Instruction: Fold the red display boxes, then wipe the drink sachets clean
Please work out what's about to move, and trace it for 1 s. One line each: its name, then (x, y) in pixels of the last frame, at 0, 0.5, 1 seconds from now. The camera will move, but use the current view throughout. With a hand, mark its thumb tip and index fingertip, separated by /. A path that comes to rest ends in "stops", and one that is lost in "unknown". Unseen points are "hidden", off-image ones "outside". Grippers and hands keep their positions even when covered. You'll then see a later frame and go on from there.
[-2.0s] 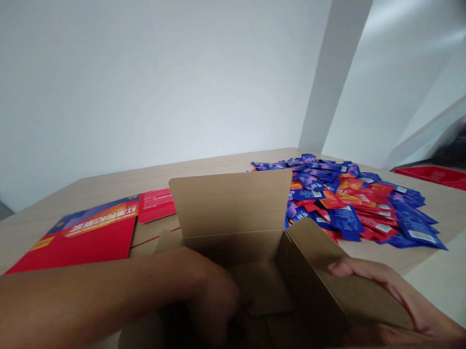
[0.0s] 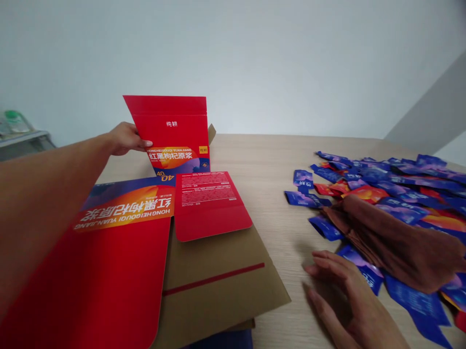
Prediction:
red display box: (149, 250) (149, 250) (106, 268)
right hand: (311, 286)/(310, 266) (306, 288)/(304, 267) (273, 254)/(227, 254)

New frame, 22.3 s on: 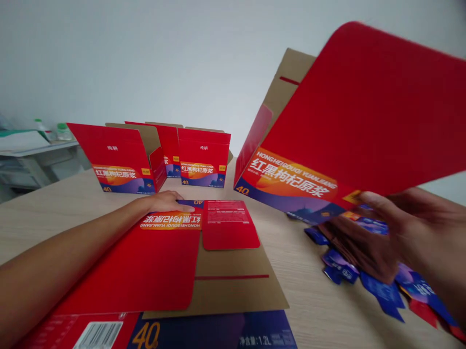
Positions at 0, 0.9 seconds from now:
stack of flat red boxes: (171, 271) (166, 289)
left hand: (195, 209)/(184, 208) (200, 218)/(188, 213)

